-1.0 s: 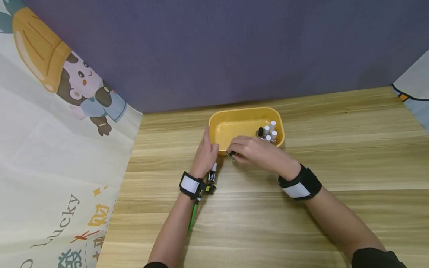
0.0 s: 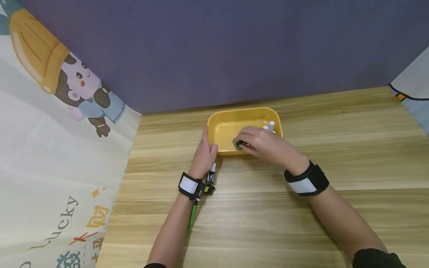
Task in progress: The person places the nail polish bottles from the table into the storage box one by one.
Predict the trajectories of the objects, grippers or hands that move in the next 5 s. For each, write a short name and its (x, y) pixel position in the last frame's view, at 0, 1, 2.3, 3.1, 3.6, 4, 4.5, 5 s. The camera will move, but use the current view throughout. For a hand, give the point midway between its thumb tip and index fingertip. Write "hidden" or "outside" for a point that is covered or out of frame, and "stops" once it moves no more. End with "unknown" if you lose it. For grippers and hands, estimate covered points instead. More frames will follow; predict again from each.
green nail polish bottle with black cap: (238, 144) (245, 137) (252, 131) (254, 132) stops
right hand: (240, 146) (249, 138) (256, 133) stops

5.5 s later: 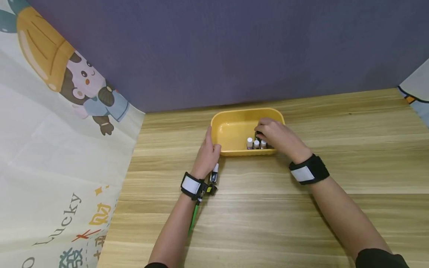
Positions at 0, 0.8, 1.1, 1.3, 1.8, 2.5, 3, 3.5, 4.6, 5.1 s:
right hand: (259, 135) (256, 133) (250, 137) (245, 140) (232, 154) (221, 169) (222, 174) (221, 174) (227, 171) (229, 172)

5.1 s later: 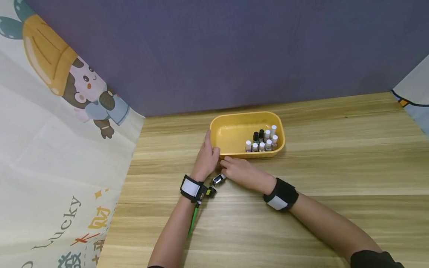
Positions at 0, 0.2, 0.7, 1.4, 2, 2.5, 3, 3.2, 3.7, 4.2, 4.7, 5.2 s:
dark nail polish bottle with white cap: (219, 179) (219, 179) (224, 180) (226, 175) (229, 161) (240, 149) (244, 142) (245, 139) (248, 134) stops
right hand: (228, 174) (229, 172) (230, 171) (233, 171) (237, 158) (247, 148) (253, 141) (254, 139) (257, 133) (258, 132) (257, 134) (255, 136)

